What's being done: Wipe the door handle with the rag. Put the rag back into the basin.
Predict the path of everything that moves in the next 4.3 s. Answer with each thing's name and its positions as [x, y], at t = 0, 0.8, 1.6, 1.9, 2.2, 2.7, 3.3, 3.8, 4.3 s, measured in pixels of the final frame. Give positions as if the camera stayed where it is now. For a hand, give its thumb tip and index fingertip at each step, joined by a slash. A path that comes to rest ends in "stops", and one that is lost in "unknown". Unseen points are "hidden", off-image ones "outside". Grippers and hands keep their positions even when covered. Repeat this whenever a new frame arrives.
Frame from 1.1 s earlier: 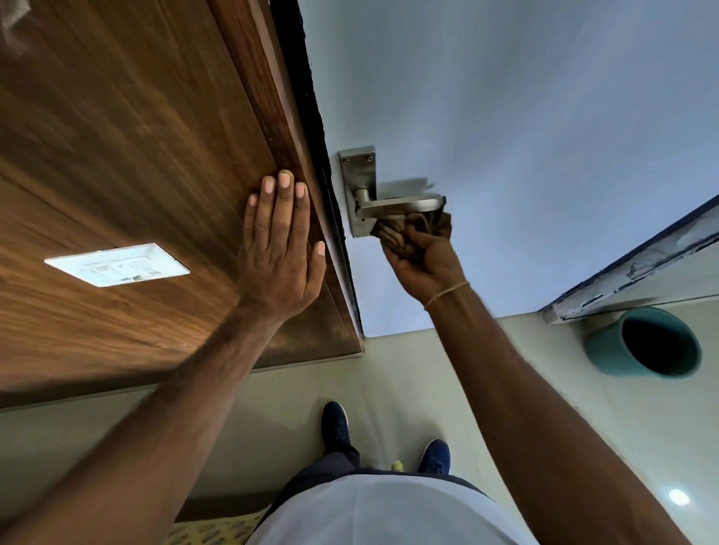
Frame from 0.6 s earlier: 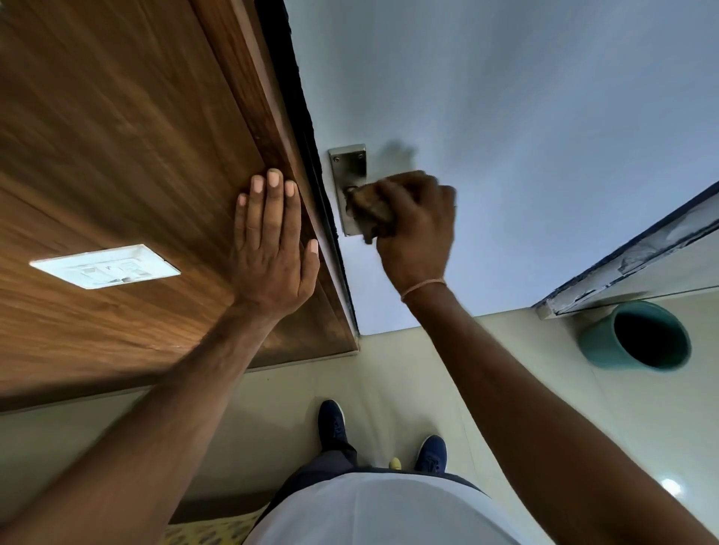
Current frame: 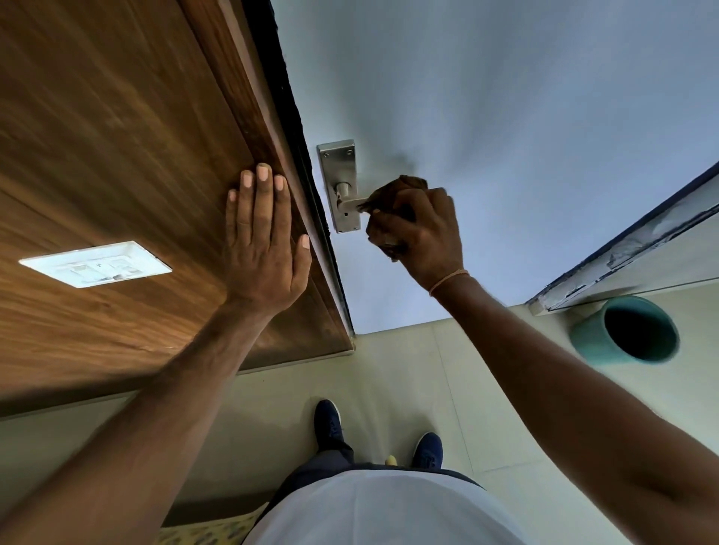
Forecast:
brown rag: [391, 202] [465, 268] outside outside outside outside outside [635, 325] [598, 342]
left hand: [297, 230]/[268, 178] [432, 240]/[438, 263] outside outside outside outside outside [638, 323]/[627, 316] [613, 330]/[611, 320]
right hand: [385, 220]/[383, 210] [479, 282]/[466, 254] outside outside outside outside outside [641, 325]/[637, 323] [612, 339]/[611, 338]

